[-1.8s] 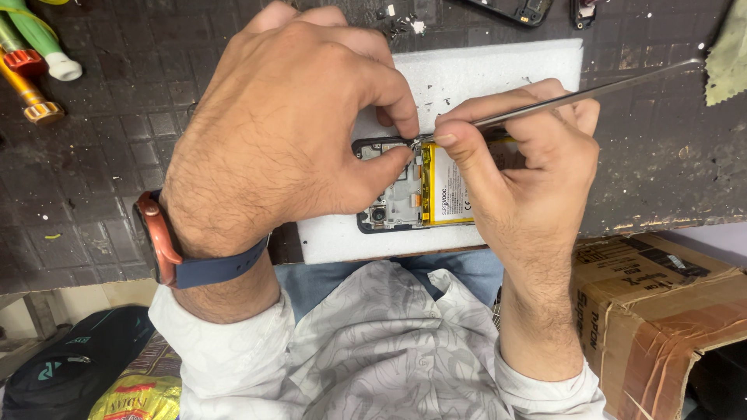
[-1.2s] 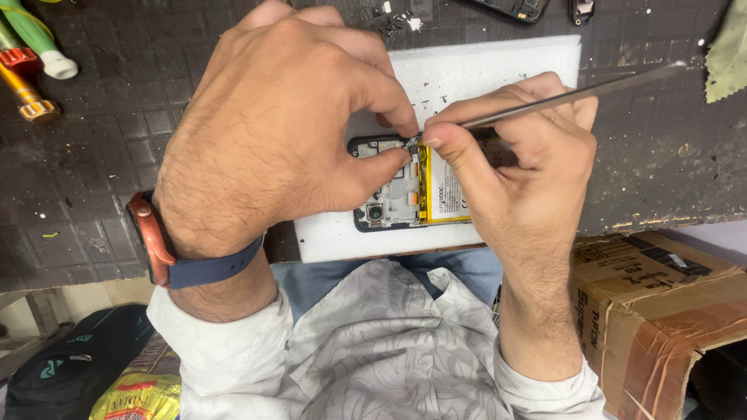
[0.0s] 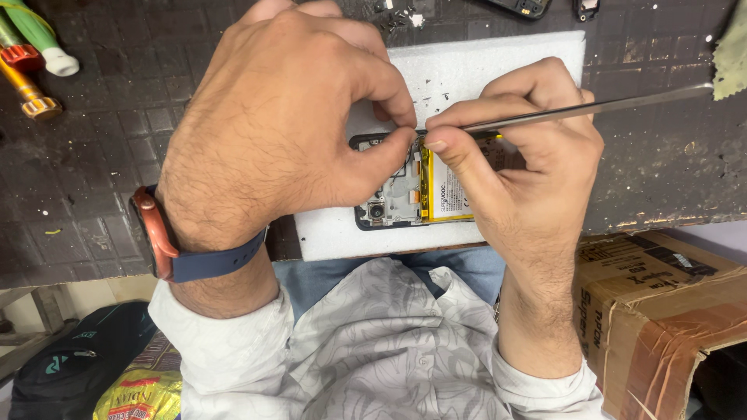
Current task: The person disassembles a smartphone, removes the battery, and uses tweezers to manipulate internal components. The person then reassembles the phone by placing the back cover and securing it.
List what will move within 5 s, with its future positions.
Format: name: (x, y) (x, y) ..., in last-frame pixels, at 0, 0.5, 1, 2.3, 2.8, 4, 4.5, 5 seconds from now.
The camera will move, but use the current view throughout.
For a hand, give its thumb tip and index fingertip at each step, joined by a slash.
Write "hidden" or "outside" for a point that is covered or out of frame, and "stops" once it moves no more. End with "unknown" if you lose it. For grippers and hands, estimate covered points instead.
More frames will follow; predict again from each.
metal tweezers: (563, 112) (556, 105) (586, 96) (661, 147) (688, 154) hidden (727, 72) (727, 72)
black phone back frame: (509, 3) (509, 3) (509, 3) (509, 3) (509, 3) (509, 3) outside outside
left hand: (399, 136)/(394, 120) (405, 148)/(396, 123) (403, 149)/(402, 125) (365, 169)/(384, 136) (363, 169)/(382, 136) (360, 165)/(378, 125) stops
right hand: (417, 136)/(444, 119) (415, 131)/(439, 122) (444, 110)/(463, 104) (578, 110)/(556, 100) (630, 131)/(597, 100) (580, 34)/outside outside outside

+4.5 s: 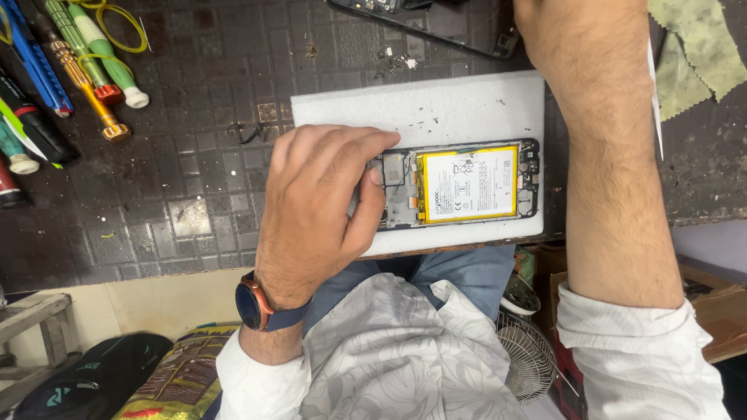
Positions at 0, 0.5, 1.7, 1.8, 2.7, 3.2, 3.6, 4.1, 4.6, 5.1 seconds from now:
smartphone with yellow-edged battery: (446, 186) (445, 183) (452, 188) (453, 188) (449, 184) (451, 188) (445, 186) (451, 185) (458, 186) (465, 183)
black phone back frame: (430, 16) (554, 10) (451, 197) (454, 195) (449, 184) (450, 188) (445, 184) (452, 181) (461, 183) (469, 178)
left hand: (371, 173)/(386, 140) (374, 171)/(383, 139) (349, 232)/(377, 139) (373, 224)/(380, 139) (413, 232)/(401, 137) (415, 237)/(409, 148) (407, 230)/(400, 145) (427, 199)/(444, 114) (450, 206)/(458, 120) (455, 201)/(465, 121)
right hand: outside outside (529, 203)/(535, 211) (528, 205)/(536, 209) (486, 221)/(515, 169) (468, 227)/(499, 137) (473, 228)/(493, 143) (480, 221)/(481, 138) (447, 211)/(484, 130) (459, 214)/(511, 142)

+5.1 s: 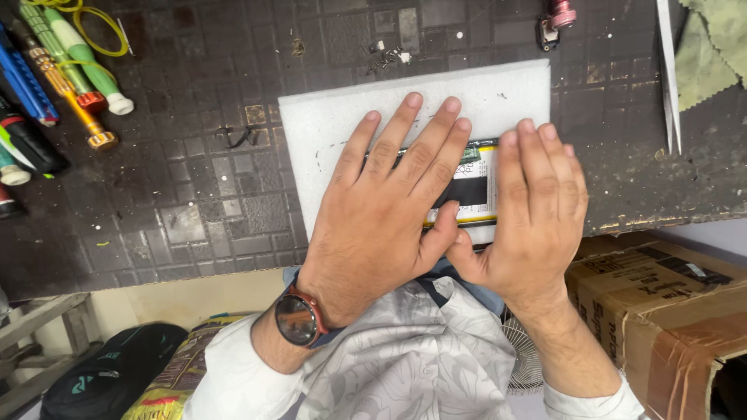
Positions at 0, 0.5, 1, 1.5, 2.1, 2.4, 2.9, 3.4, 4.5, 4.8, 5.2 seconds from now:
smartphone with yellow-edged battery: (461, 187) (460, 187) (452, 185) (447, 190) (441, 167) (438, 167) (447, 223) (483, 249) (422, 207) (483, 211) (481, 199)
black phone back frame: (461, 187) (460, 187) (452, 185) (447, 190) (441, 165) (438, 165) (447, 223) (483, 249) (422, 207) (483, 211) (481, 199)
left hand: (450, 206)/(460, 121) (456, 210)/(458, 121) (447, 210)/(443, 129) (412, 249)/(401, 161) (399, 225)/(402, 183) (396, 221)/(399, 180) (405, 235)/(300, 114) (399, 219)/(387, 132) (370, 219)/(361, 192) (455, 238)/(462, 199) (462, 212)/(485, 194)
right hand: (456, 218)/(512, 140) (453, 216)/(501, 136) (487, 230)/(491, 147) (488, 242)/(494, 168) (473, 188)/(492, 175) (476, 168)/(476, 180) (507, 197)/(530, 199) (450, 235)/(501, 213) (483, 226)/(513, 198) (485, 212)/(509, 197) (488, 203)/(509, 201)

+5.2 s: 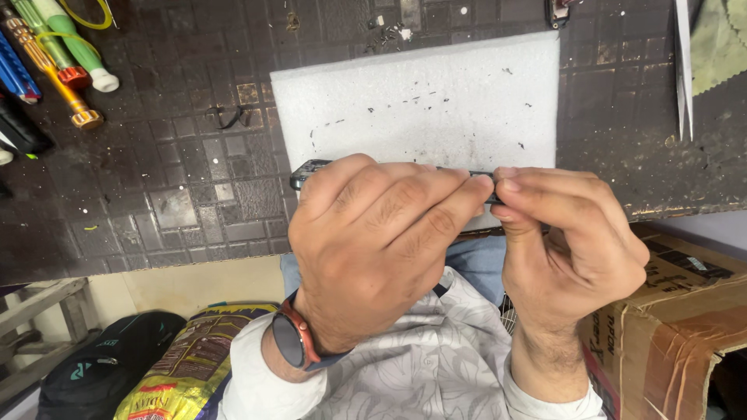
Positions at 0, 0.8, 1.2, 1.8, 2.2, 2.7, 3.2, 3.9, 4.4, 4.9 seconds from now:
smartphone with yellow-edged battery: (481, 182) (395, 186) (395, 192) (399, 188) (454, 242) (519, 242) (530, 241) (449, 210) (461, 175) (445, 223)
black phone back frame: (481, 182) (395, 188) (395, 197) (399, 192) (454, 236) (519, 236) (525, 232) (455, 207) (464, 175) (450, 223)
left hand: (460, 195)/(485, 175) (337, 192)/(319, 170) (341, 188)/(322, 182) (341, 207)/(301, 155) (421, 306)/(396, 244) (542, 375)/(561, 320) (545, 343)/(557, 299) (321, 219)/(309, 191) (336, 177)/(331, 155) (354, 176)/(340, 145)
right hand: (489, 186)/(511, 184) (464, 190)/(481, 178) (450, 189)/(467, 190) (426, 203)/(441, 184) (525, 219)/(542, 212) (570, 316)/(612, 282) (497, 265)/(616, 184) (564, 198)/(602, 205) (545, 180)/(591, 167) (558, 293)/(608, 281)

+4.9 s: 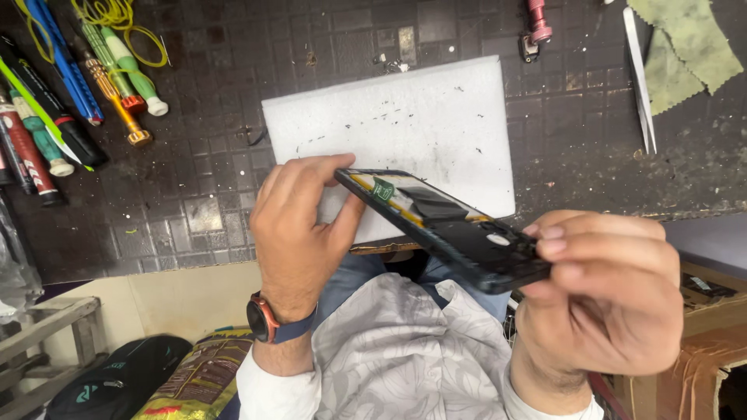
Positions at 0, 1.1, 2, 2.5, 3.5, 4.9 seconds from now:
smartphone with yellow-edged battery: (434, 222) (455, 169) (464, 175) (448, 171) (484, 235) (415, 180)
black phone back frame: (439, 222) hidden hidden hidden (487, 228) (422, 180)
white foam pad: (392, 155) (368, 208) (401, 253) (420, 245) stops
left hand: (357, 189)/(346, 160) (351, 236)/(336, 232) (342, 227)/(327, 203) (356, 228)/(345, 202) (468, 336)/(397, 358) (330, 222)/(319, 167)
right hand: (528, 272)/(569, 261) (545, 189)/(578, 177) (576, 164)/(562, 129) (553, 169)/(546, 134) (504, 179)/(528, 146) (501, 225)/(551, 171)

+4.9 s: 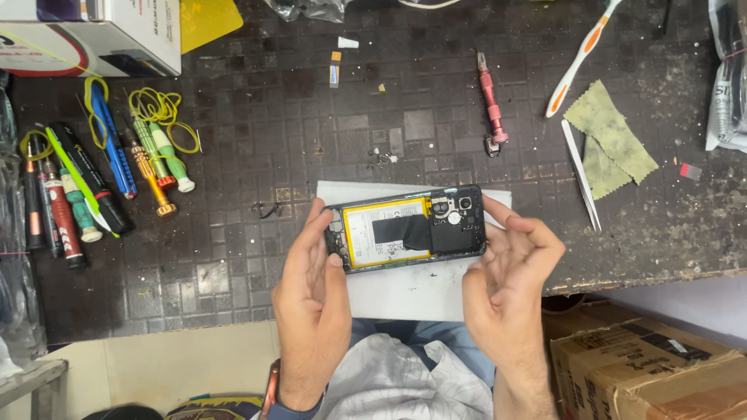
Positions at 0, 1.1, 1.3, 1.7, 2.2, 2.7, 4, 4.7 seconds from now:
smartphone with yellow-edged battery: (405, 229) (417, 244) (417, 240) (425, 232) stops
black phone back frame: (411, 229) (421, 245) (421, 241) stops
left hand: (333, 262)/(327, 215) (370, 275)/(351, 228) (387, 281)/(357, 234) (359, 239)/(343, 204) (374, 150)/(372, 138) (381, 146)/(378, 136) (452, 226)/(446, 215) (440, 222)/(446, 200)
right hand: (479, 267)/(512, 221) (510, 244)/(524, 217) (513, 224)/(524, 199) (504, 233)/(518, 212) (509, 232)/(528, 218) (512, 232)/(532, 220) (502, 232)/(517, 223) (499, 234)/(501, 227)

